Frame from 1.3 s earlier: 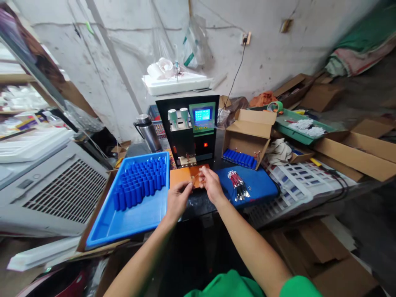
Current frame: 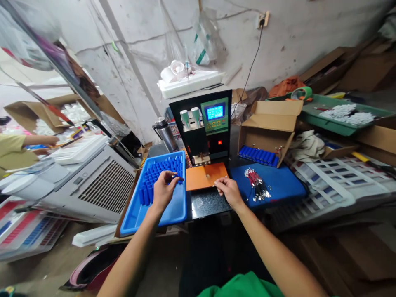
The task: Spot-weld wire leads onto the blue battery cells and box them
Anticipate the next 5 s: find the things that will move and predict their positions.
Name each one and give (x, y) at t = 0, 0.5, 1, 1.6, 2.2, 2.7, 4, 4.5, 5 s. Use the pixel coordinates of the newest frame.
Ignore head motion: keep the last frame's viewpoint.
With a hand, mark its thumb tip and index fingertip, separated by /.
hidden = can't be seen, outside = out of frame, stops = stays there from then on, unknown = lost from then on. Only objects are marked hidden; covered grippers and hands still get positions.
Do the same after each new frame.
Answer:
blue battery cell: (174, 176) (202, 169) (205, 169) (204, 168) (204, 169) (204, 169) (206, 169) (208, 176) (204, 168)
red and black wire lead: (212, 182) (217, 175) (211, 167) (207, 165) (207, 165) (207, 166) (208, 175) (215, 169) (215, 166)
left hand: (180, 177)/(177, 175) (207, 172)/(205, 174) (210, 172)/(208, 170) (209, 172)/(209, 167) (209, 171)/(209, 167) (209, 171)/(209, 167) (207, 178)/(207, 179) (210, 181)/(211, 170) (210, 170)/(208, 168)
right hand: (215, 182)/(217, 186) (220, 173)/(220, 176) (214, 163)/(213, 165) (207, 163)/(207, 165) (207, 163)/(207, 166) (208, 166)/(209, 168) (207, 175)/(208, 175) (216, 165)/(218, 168) (216, 163)/(219, 167)

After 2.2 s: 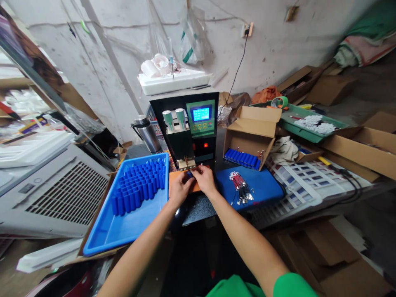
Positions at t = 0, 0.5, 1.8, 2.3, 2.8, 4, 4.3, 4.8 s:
blue battery cell: (189, 175) (189, 176) (193, 176) (196, 182) (193, 174) (187, 176) stops
red and black wire lead: (192, 171) (193, 172) (193, 182) (200, 175) (200, 172) (192, 171) stops
left hand: (194, 178)/(194, 172) (194, 177)/(194, 173) (191, 185)/(192, 186) (195, 188)/(196, 176) (195, 176)/(193, 174) (192, 177)/(193, 172) stops
right hand: (192, 169)/(192, 171) (194, 172)/(194, 174) (191, 182)/(193, 182) (201, 171)/(203, 175) (202, 169)/(204, 173) (191, 170)/(192, 173) stops

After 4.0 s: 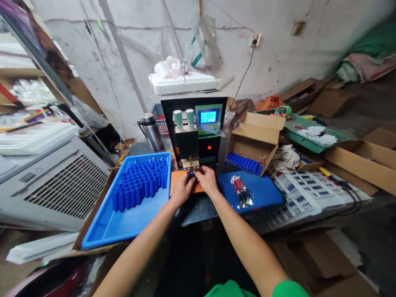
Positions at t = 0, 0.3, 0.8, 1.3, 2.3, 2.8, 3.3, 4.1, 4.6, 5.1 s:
blue battery cell: (191, 175) (190, 175) (191, 173) (194, 175) (269, 161) (267, 159) (265, 168) stops
red and black wire lead: (195, 172) (195, 172) (195, 172) (197, 174) (261, 157) (261, 156) hidden hidden hidden hidden
red and black wire lead: hidden hidden hidden hidden hidden hidden (239, 173) (242, 169) (229, 163) (202, 180)
left hand: (195, 177)/(196, 172) (194, 177)/(196, 173) (195, 178)/(196, 172) (196, 179)/(196, 178) (204, 182)/(203, 180) (203, 182)/(202, 180) (203, 181)/(202, 181) (203, 181)/(202, 183) (207, 179)/(206, 176) (200, 184)/(200, 186)
right hand: (195, 170)/(195, 174) (194, 170)/(195, 174) (194, 170)/(196, 174) (195, 174)/(194, 176) (257, 165)/(258, 160) (256, 166)/(258, 161) (243, 171)/(240, 172) (244, 164)/(242, 166) (231, 154)/(230, 159) (203, 171)/(202, 172)

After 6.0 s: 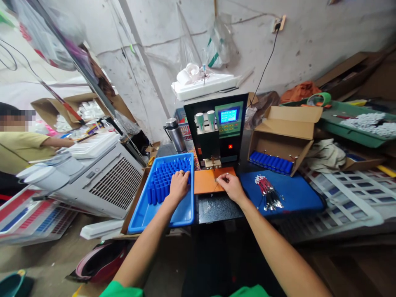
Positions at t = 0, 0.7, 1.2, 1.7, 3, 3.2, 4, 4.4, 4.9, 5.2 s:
red and black wire lead: (216, 181) (220, 176) (220, 171) (216, 166) (216, 167) (216, 167) (220, 175) (220, 175) (220, 178) (223, 174)
left hand: (187, 183)/(190, 173) (214, 175)/(213, 171) (219, 173)/(218, 170) (217, 173)/(217, 167) (218, 173)/(217, 168) (217, 173)/(217, 168) (216, 174)/(212, 168) (216, 184)/(216, 186) (217, 181)/(217, 179) (219, 183)/(222, 173)
right hand: (217, 178)/(218, 180) (224, 171)/(225, 174) (224, 168)/(223, 171) (217, 166)/(216, 169) (215, 166)/(215, 167) (216, 166)/(216, 168) (221, 170)/(224, 176) (222, 169)/(224, 176) (221, 174)/(222, 176) (226, 168)/(227, 173)

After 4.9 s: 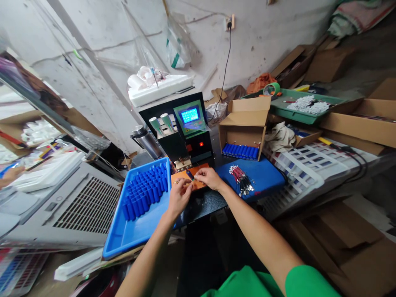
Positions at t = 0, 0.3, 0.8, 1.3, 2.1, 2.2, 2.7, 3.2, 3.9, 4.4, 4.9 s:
blue battery cell: (190, 176) (189, 176) (192, 182) (188, 175) (188, 174) (188, 174) (188, 175) (188, 175) (188, 175) (191, 176) (203, 181)
red and black wire lead: (194, 180) (197, 175) (198, 174) (196, 172) (192, 171) (192, 172) (191, 171) (190, 171) (191, 172) (194, 177) (203, 188)
left hand: (192, 184)/(192, 182) (195, 185)/(197, 175) (194, 187)/(196, 176) (192, 175)/(192, 177) (192, 176)/(193, 172) (192, 176)/(193, 172) (192, 176)/(193, 171) (192, 176)/(193, 171) (192, 176)/(193, 171) (193, 178)/(194, 175) (197, 187)/(198, 179)
right hand: (194, 176)/(197, 178) (198, 170)/(200, 174) (198, 169)/(201, 173) (198, 167)/(201, 172) (192, 167)/(194, 171) (190, 168)/(193, 172) (189, 169)/(191, 172) (189, 169)/(192, 172) (189, 169)/(191, 173) (191, 173)/(194, 178) (207, 181)/(206, 181)

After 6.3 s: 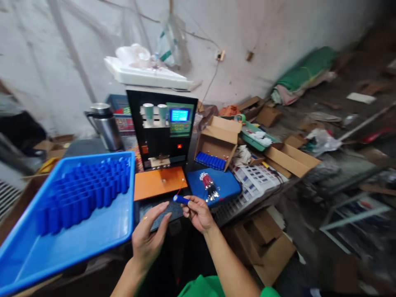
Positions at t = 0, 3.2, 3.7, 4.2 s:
blue battery cell: (181, 200) (224, 163) stops
red and black wire lead: (181, 191) (227, 157) stops
right hand: (189, 202)/(186, 198) (226, 167)/(222, 160) (211, 172)/(211, 174) (214, 165)/(214, 168)

